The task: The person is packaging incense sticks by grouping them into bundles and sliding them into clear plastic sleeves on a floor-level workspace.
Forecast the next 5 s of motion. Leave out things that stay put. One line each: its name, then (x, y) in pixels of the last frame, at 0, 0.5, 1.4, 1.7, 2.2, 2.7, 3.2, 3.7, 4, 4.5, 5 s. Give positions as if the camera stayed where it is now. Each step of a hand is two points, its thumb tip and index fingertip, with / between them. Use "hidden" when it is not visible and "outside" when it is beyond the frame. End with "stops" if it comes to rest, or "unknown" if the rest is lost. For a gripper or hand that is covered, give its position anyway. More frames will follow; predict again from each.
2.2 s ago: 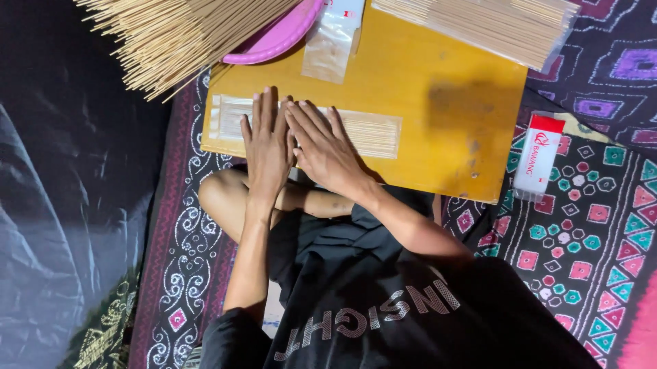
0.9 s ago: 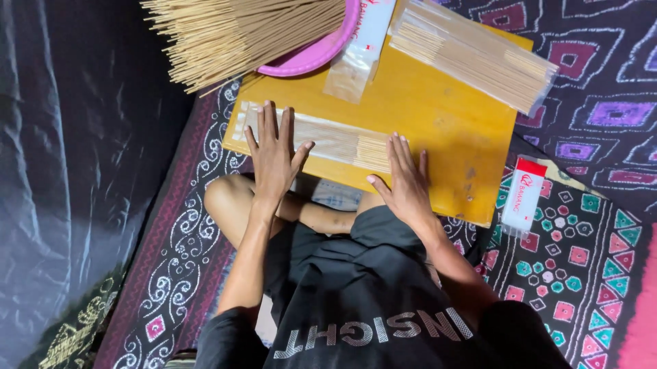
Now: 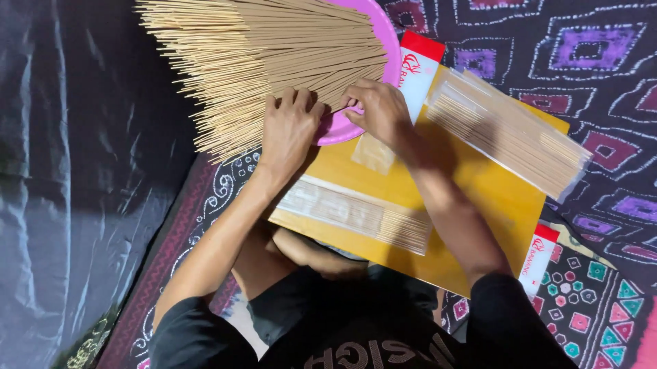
thin tan incense stick: hidden (329, 114) (409, 216) (406, 190) (417, 229) (409, 228) (424, 227) (451, 235) (466, 242) (488, 245) (488, 249)
left hand: (315, 121)/(316, 110) (324, 112)/(316, 111) (401, 229)/(402, 215) (412, 223)/(409, 211) (416, 226)/(416, 217) (362, 208)/(364, 201) (370, 215)/(370, 208) (400, 225)/(402, 220) (413, 230)/(417, 229) (411, 222)/(419, 207) (413, 227)/(412, 220)
right hand: (350, 115)/(348, 108) (352, 113)/(351, 108) (438, 185)/(439, 178) (411, 216)/(414, 204) (420, 231)/(418, 225) (444, 247)/(440, 240) (478, 251)/(476, 245) (491, 257)/(490, 250) (472, 250)/(467, 242) (453, 235)/(451, 228) (451, 238)/(451, 233)

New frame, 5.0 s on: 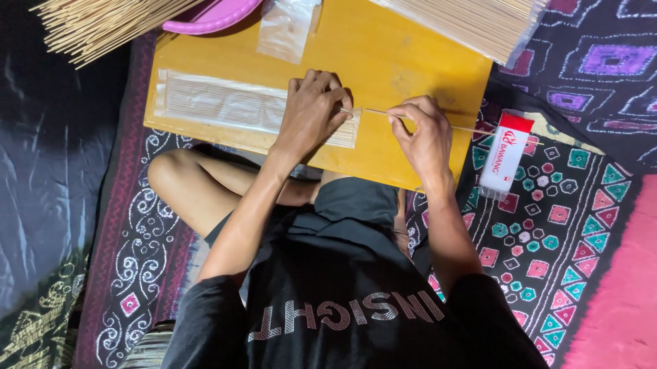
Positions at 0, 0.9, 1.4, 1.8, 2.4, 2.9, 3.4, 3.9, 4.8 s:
thin tan incense stick: (431, 122) (431, 121) (435, 122) (432, 123) (432, 124) (423, 125) (425, 121) (413, 120) (385, 113)
clear plastic sleeve of incense sticks: (257, 109) (261, 109) (269, 110) (268, 112) (268, 113) (278, 114) stops
left hand: (348, 117)/(345, 109) (349, 116)/(344, 110) (355, 112)/(362, 92) (352, 112)/(362, 94) (360, 118)/(367, 102) (356, 108)/(365, 96) (329, 122)/(330, 109) (329, 137)/(319, 103) (328, 134)/(324, 104)
right hand: (393, 121)/(390, 114) (395, 120)/(396, 114) (403, 121)/(405, 117) (399, 123)/(403, 119) (387, 124)/(383, 119) (420, 131)/(419, 125) (401, 120)/(397, 111) (408, 125)/(409, 120) (408, 118)/(402, 111)

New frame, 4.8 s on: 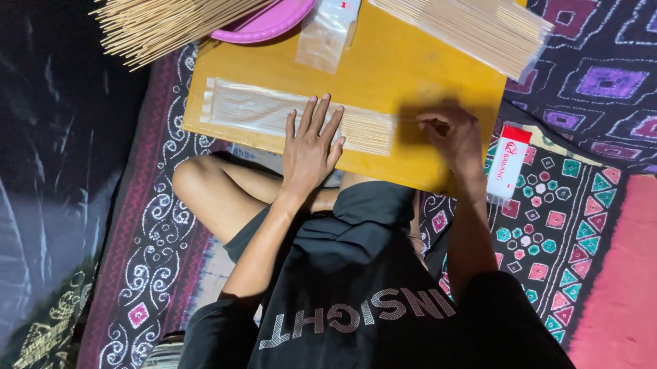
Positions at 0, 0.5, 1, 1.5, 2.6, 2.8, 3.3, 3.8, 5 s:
thin tan incense stick: (400, 120) (389, 121) (384, 122) (365, 113) (364, 110) (361, 110) (344, 104) (331, 98) hidden
left hand: (344, 137)/(343, 108) (339, 135)/(327, 98) (321, 130)/(306, 93) (321, 127)/(307, 92) (319, 125)/(305, 90) (319, 125)/(306, 91) (318, 126)/(307, 91) (295, 122)/(281, 89) (271, 109)/(256, 99)
right hand: (422, 126)/(417, 119) (429, 137)/(429, 120) (442, 136)/(437, 133) (410, 124)/(410, 121) (411, 122)/(415, 119) (412, 121)/(417, 121) (401, 117)/(404, 116) (389, 111)/(389, 103) (306, 120)/(302, 105)

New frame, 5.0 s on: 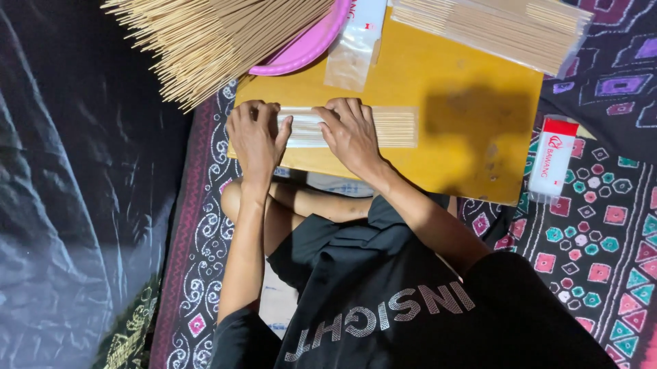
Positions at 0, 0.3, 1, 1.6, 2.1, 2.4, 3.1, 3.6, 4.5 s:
thin tan incense stick: hidden hidden hidden hidden hidden hidden (273, 29) (267, 61) (361, 69)
left hand: (290, 118)/(276, 110) (286, 109)/(267, 105) (351, 140)/(337, 107) (323, 136)/(296, 104) (282, 52)/(278, 46) (271, 37)/(265, 25) (266, 34)/(267, 30) (262, 73)/(266, 65) (360, 80)/(350, 50)
right hand: (322, 126)/(317, 112) (369, 128)/(366, 110) (362, 139)/(370, 105) (399, 145)/(417, 112) (318, 51)/(311, 43) (292, 23)/(284, 16) (294, 33)/(289, 25) (344, 23)/(339, 13) (362, 79)/(357, 65)

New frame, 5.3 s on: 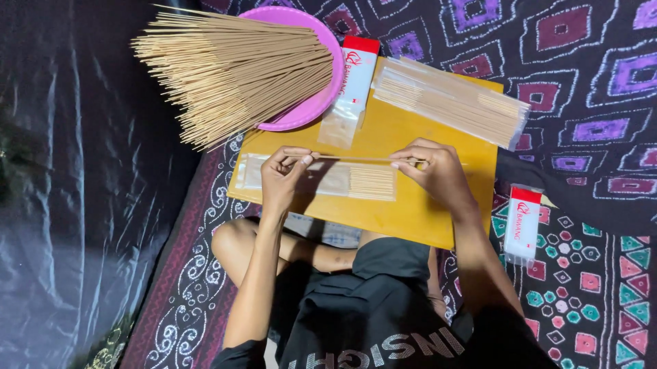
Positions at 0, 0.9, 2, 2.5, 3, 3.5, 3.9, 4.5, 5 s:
thin tan incense stick: (380, 160) (413, 159) (467, 170) (465, 168) (449, 166) (420, 162) (398, 159) (385, 163) (365, 160)
clear plastic sleeve of incense sticks: (316, 177) (316, 177) (303, 165) (305, 165) (311, 167) stops
left hand: (311, 156)/(308, 151) (349, 159)/(352, 157) (379, 169)/(377, 159) (381, 170)/(378, 158) (371, 182)/(364, 154) (374, 186)/(369, 155) (374, 187)/(369, 157) (338, 184)/(315, 152) (338, 183)/(326, 153)
right hand: (398, 169)/(393, 160) (451, 166)/(446, 157) (436, 168)/(433, 163) (433, 169)/(434, 165) (421, 165)/(417, 161) (431, 165)/(431, 161) (418, 163)/(419, 160) (433, 167)/(432, 164) (407, 165)/(408, 161)

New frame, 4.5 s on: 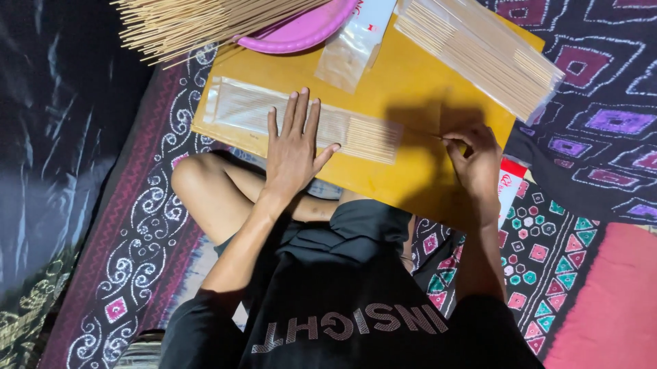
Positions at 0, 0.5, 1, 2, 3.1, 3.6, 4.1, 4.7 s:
thin tan incense stick: (392, 127) (372, 120) (371, 119) (354, 108) (333, 103) hidden hidden hidden
left hand: (339, 146)/(318, 102) (339, 144)/(330, 106) (338, 143)/(331, 105) (342, 138)/(335, 101) (341, 135)/(332, 100) (300, 137)/(281, 100) (258, 115)/(246, 92) (251, 107)/(239, 91)
right hand: (444, 139)/(445, 136) (418, 133)/(421, 130) (430, 136)/(433, 135) (409, 127)/(412, 124) (407, 116)/(408, 106) (328, 144)/(326, 112) (273, 116)/(266, 97) (262, 123)/(250, 100)

